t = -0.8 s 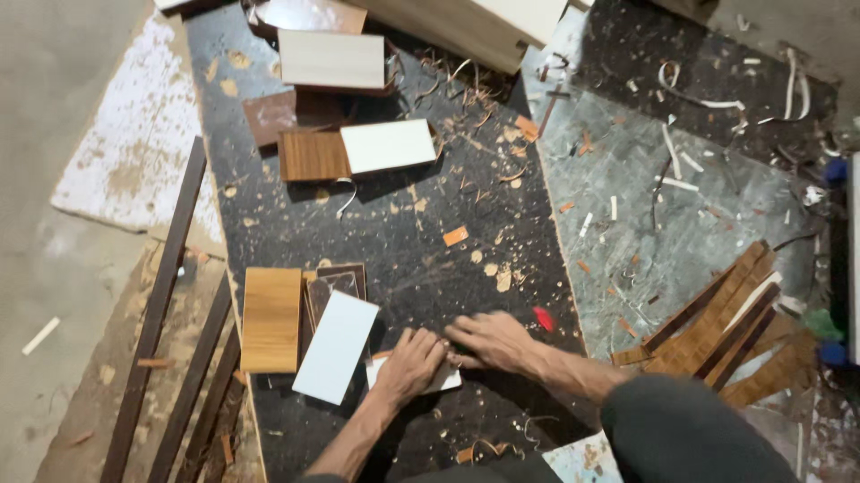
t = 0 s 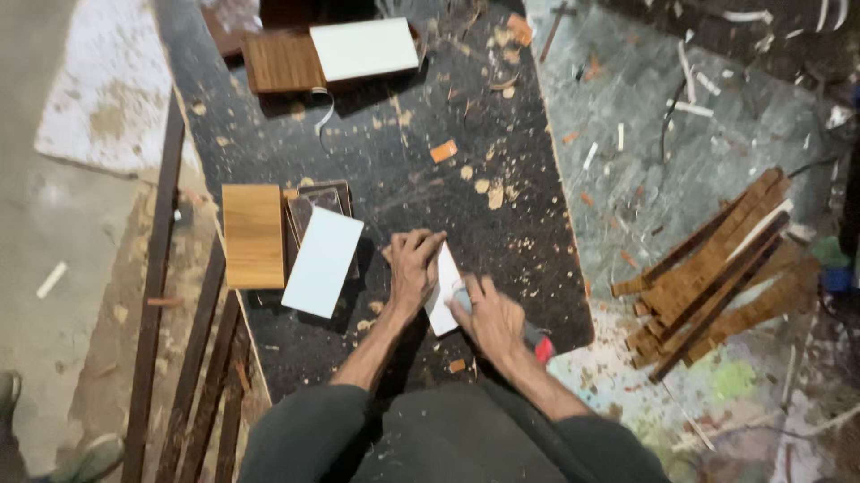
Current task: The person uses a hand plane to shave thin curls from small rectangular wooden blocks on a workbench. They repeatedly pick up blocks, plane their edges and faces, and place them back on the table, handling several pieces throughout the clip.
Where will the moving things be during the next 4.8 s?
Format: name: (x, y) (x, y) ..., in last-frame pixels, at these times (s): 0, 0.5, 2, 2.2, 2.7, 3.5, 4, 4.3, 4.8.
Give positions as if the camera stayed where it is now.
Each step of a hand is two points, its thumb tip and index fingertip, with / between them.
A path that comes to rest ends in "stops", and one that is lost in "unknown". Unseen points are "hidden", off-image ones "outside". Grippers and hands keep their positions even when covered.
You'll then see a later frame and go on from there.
white laminated block: (443, 288) (434, 286) (282, 359) (209, 357) stops
honey-coloured wood block: (253, 236) (253, 236) (253, 236) (253, 236) (242, 232) (354, 236) (443, 253) stops
dark brown wood block: hidden hidden hidden hidden hidden (239, 254) (239, 254) (215, 261) (261, 292)
flat metal plane blade: (464, 301) (507, 202) (408, 222) (383, 236) (380, 241) (426, 292) (472, 265) (467, 277) (469, 268)
left hand: (438, 247)/(443, 235) (432, 271)/(435, 238) (254, 260)/(240, 252) (263, 262)/(255, 253) (262, 240)/(209, 234) (331, 252)/(316, 241) (316, 272)/(280, 227) (272, 268)/(220, 241) (327, 299)/(283, 282)
right hand: (450, 301)/(468, 281) (492, 214)/(503, 199) (387, 230)/(388, 202) (360, 234)/(364, 204) (351, 250)/(359, 217) (406, 269)/(398, 249) (445, 255)/(443, 243) stops

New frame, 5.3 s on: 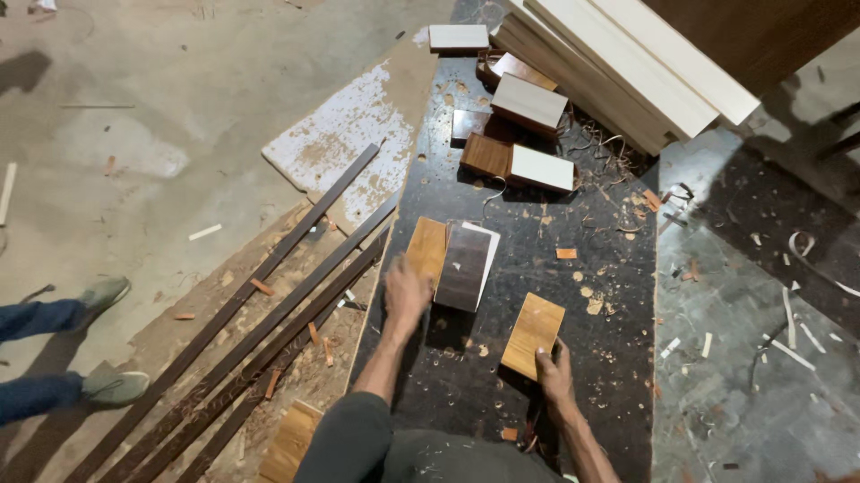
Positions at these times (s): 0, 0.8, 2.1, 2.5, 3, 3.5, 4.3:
honey-coloured wood block: (533, 335) (515, 342) (625, 288) stops
honey-coloured wood block: (426, 251) (535, 363) (616, 253) stops
pale grey-beige laminated block: (529, 102) (529, 102) (529, 102) (530, 106) (582, 328) (497, 407) (491, 410)
flat metal plane blade: (552, 360) (549, 408) (612, 341) (626, 389) (644, 456) (569, 452) (574, 405)
left hand: (434, 262)/(403, 235) (515, 364)/(510, 352) (539, 277)/(536, 258) (528, 114)/(558, 75) (543, 339)/(570, 267) (507, 398)/(506, 383) (514, 434)/(522, 397)
right hand: (537, 336)/(548, 318) (553, 357)/(531, 362) (594, 325)/(624, 311) (551, 369)/(568, 354) (631, 435)/(644, 416) outside/(580, 467) (594, 399)/(595, 397)

